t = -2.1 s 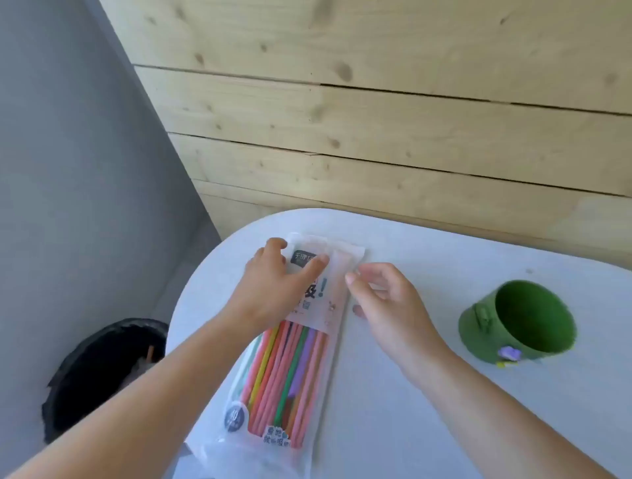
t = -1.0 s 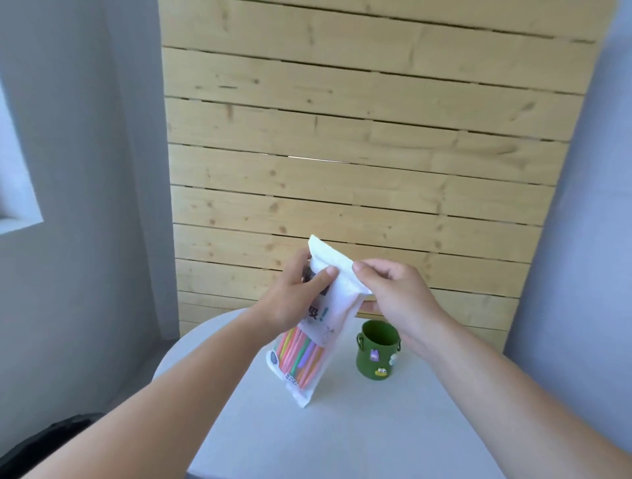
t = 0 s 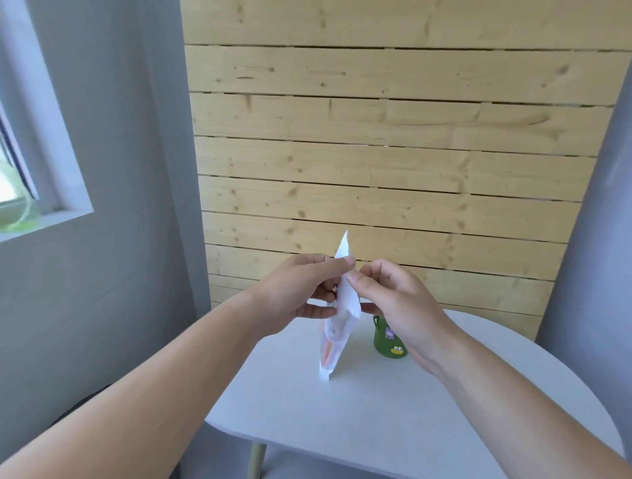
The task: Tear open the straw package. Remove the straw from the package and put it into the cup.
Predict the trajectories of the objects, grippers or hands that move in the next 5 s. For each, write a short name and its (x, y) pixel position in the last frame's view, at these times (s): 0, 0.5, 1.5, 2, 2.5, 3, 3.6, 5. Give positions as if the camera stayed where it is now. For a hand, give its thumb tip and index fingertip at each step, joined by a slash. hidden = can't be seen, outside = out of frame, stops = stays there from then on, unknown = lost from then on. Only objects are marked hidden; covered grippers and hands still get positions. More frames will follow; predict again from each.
plastic straw package: (339, 311) (340, 310) (336, 312) (336, 309) (333, 306) (343, 306) (336, 290) (312, 217)
left hand: (356, 262)/(334, 280) (354, 268)/(345, 281) (349, 274)/(346, 285) (346, 275)/(336, 283) (334, 276)/(324, 282) (337, 272)/(332, 278) (325, 248)/(360, 283) (359, 246)/(331, 236)
right hand: (349, 272)/(355, 288) (355, 267)/(358, 279) (351, 270)/(357, 292) (355, 275)/(357, 292) (373, 268)/(374, 284) (386, 253)/(388, 266) (358, 269)/(360, 279) (375, 295)/(354, 296)

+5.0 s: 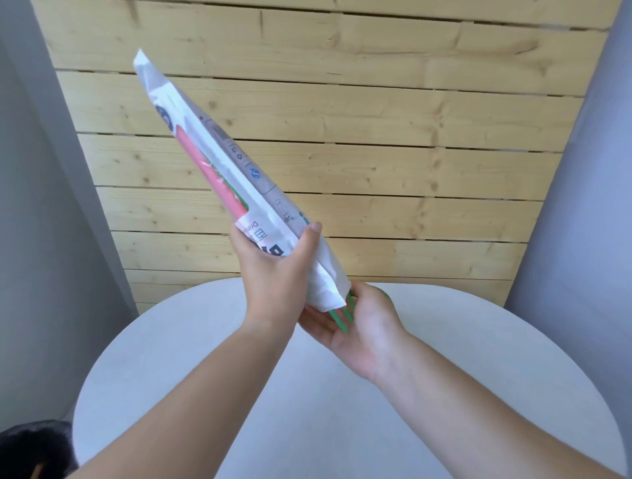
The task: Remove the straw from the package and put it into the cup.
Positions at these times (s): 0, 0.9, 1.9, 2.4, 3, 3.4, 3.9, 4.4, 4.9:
plastic straw package: (242, 188) (227, 249) (212, 258) (184, 271) (200, 270) (201, 270) (213, 269) (221, 268) (219, 268)
small bunch of green and red straws: (342, 314) (342, 284) (331, 273) (385, 270) (444, 278) (441, 292) (426, 289) (414, 274) (391, 266)
left hand: (315, 226)/(274, 214) (285, 238)/(248, 254) (266, 242)/(240, 268) (240, 246)/(218, 277) (255, 250)/(228, 276) (255, 252)/(229, 279) (268, 254)/(242, 276) (274, 255)/(249, 276) (271, 253)/(248, 275)
right hand: (341, 288)/(313, 292) (353, 259)/(345, 276) (346, 255)/(358, 269) (438, 254)/(450, 263) (497, 258)/(500, 269) (491, 269)/(494, 277) (462, 258)/(480, 266) (426, 241)/(448, 242) (389, 232)/(408, 228)

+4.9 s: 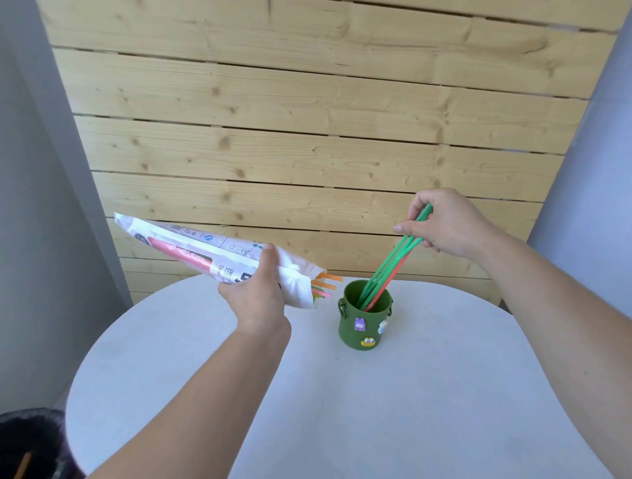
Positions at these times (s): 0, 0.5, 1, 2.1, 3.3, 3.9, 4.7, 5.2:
plastic straw package: (219, 259) (218, 260) (226, 260) (214, 231) (204, 250) (211, 256) (199, 258) (196, 258)
small bunch of green and red straws: (393, 262) (363, 249) (363, 253) (377, 253) stops
left hand: (273, 245)/(248, 267) (268, 248)/(249, 264) (276, 247)/(255, 262) (275, 223)/(247, 234) (265, 236)/(236, 258) (269, 243)/(241, 264) (255, 245)/(232, 265) (252, 246)/(229, 265)
right hand: (392, 228)/(412, 224) (358, 219)/(367, 198) (352, 208)/(363, 205) (369, 251)/(347, 283) (356, 272)/(356, 294) (358, 264)/(353, 288) (361, 263)/(368, 284) (368, 252)/(360, 272)

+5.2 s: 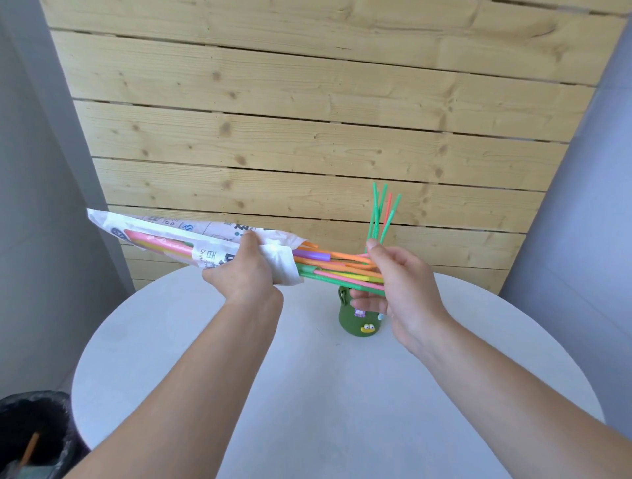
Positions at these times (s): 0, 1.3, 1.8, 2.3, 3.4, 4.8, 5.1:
plastic straw package: (197, 244) (204, 244) (204, 246) (196, 243) (220, 249) (206, 261) (207, 262)
large bunch of multicolored straws: (341, 271) (371, 243) (378, 243) (376, 241) (410, 237) (446, 222) (470, 211)
left hand: (253, 232)/(230, 251) (261, 223)/(240, 243) (259, 231)/(238, 253) (254, 227)/(231, 249) (275, 233)/(255, 251) (260, 245)/(239, 256) (258, 245)/(239, 257)
right hand: (369, 238)/(361, 258) (388, 218)/(377, 221) (390, 196)/(378, 213) (394, 196)/(362, 206) (420, 207)/(415, 219) (468, 176)/(466, 201) (486, 164)/(487, 192)

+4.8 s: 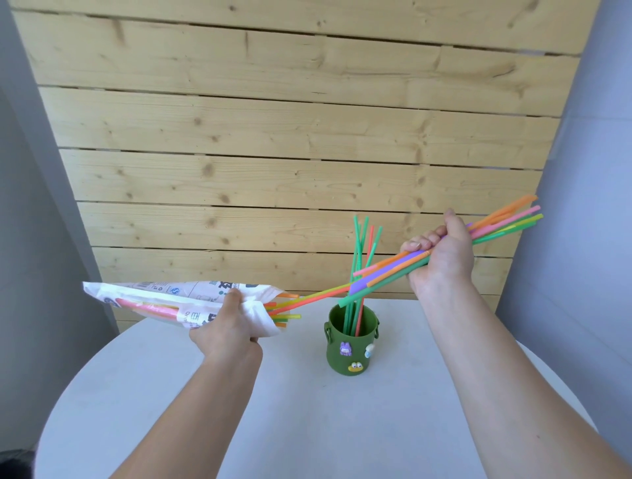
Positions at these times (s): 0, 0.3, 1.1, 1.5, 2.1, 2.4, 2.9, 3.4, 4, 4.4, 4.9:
plastic straw package: (186, 304) (186, 304) (189, 305) (193, 306) (195, 305) (196, 306) (198, 305) stops
large bunch of multicolored straws: (425, 255) (447, 244) (480, 186) (419, 194) (392, 205) (410, 209) (421, 212) (398, 224) (393, 232) (389, 244) (379, 261)
single orange straw: hidden hidden hidden hidden hidden hidden hidden hidden hidden (374, 240) (342, 305)
left hand: (241, 285)/(221, 295) (238, 285)/(221, 297) (243, 286)/(231, 296) (246, 290)/(239, 299) (249, 290)/(241, 299) stops
right hand: (442, 209)/(442, 235) (458, 198)/(460, 226) (464, 147)/(469, 165) (397, 162)/(407, 179) (363, 179)/(376, 199) (390, 182)/(394, 198) (406, 191)/(408, 201) (373, 207)/(373, 211) (366, 219)/(383, 207) (361, 225)/(397, 197) (365, 224)/(379, 206)

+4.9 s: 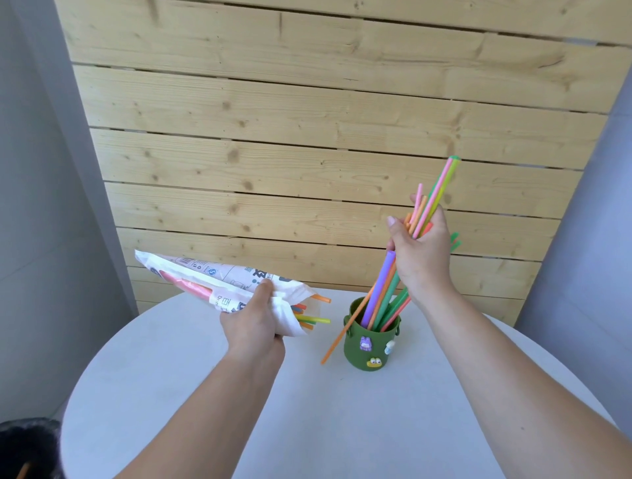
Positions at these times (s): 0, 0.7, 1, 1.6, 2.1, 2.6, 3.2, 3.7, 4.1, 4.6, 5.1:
plastic straw package: (223, 288) (237, 291) (235, 292) (239, 296) (199, 304) (170, 306) (160, 300) (208, 300) (231, 301) (229, 301) (229, 296)
large bunch of multicolored straws: (405, 257) (404, 266) (403, 268) stops
single orange straw: (363, 299) (363, 326) (359, 337) (294, 422) (294, 422) (295, 414) (306, 396) (438, 249) (431, 276) (440, 283) (440, 283)
left hand: (274, 280)/(265, 285) (285, 289)/(278, 285) (285, 289)/(278, 286) (287, 293)/(280, 294) (255, 294)/(251, 299) (223, 295)/(219, 300) (218, 289)/(215, 292) (261, 294)/(258, 297) (281, 296)/(278, 298) stops
right hand: (393, 217)/(409, 199) (405, 206)/(423, 203) (432, 195)/(447, 189) (512, 241)/(496, 239) (314, 369)/(327, 390) (291, 379)/(315, 375) (298, 353)/(303, 347) (436, 237)/(436, 248) (431, 251)/(433, 263) (448, 231)/(436, 256) (450, 227)/(460, 233)

